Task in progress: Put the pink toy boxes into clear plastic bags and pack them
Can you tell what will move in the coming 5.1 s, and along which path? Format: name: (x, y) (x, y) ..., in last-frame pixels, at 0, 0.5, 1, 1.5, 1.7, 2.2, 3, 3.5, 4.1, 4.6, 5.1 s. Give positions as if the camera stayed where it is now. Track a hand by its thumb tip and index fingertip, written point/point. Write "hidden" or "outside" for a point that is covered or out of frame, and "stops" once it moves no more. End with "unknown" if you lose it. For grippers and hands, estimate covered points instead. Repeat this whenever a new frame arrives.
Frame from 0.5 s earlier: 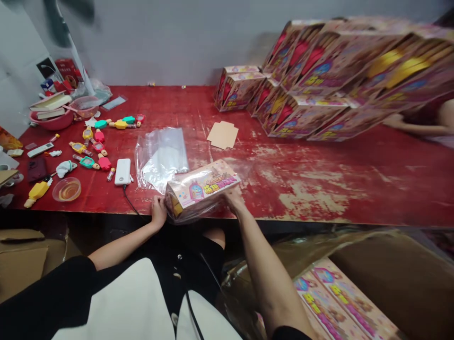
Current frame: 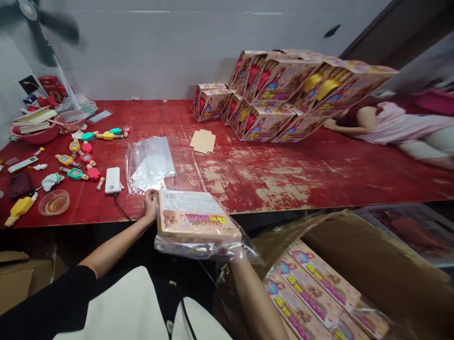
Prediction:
pink toy box: (196, 221) (210, 183) (197, 186) (195, 189) (195, 189) (195, 189) (195, 189) (195, 189) (195, 189) (195, 189) (202, 187)
clear plastic bag: (199, 230) (209, 178) (195, 181) (198, 176) (200, 172) (188, 178) (172, 178) (175, 179) (178, 182) (187, 174) (203, 177)
left hand: (159, 183)/(158, 190) (173, 120)/(173, 124) (170, 159)/(165, 153) (176, 154)/(175, 144) (167, 149)/(163, 129) (168, 153)/(158, 132) (155, 147)/(144, 133) (159, 151)/(133, 127) (162, 153)/(134, 125) (153, 146)/(135, 123) (187, 188)/(193, 183)

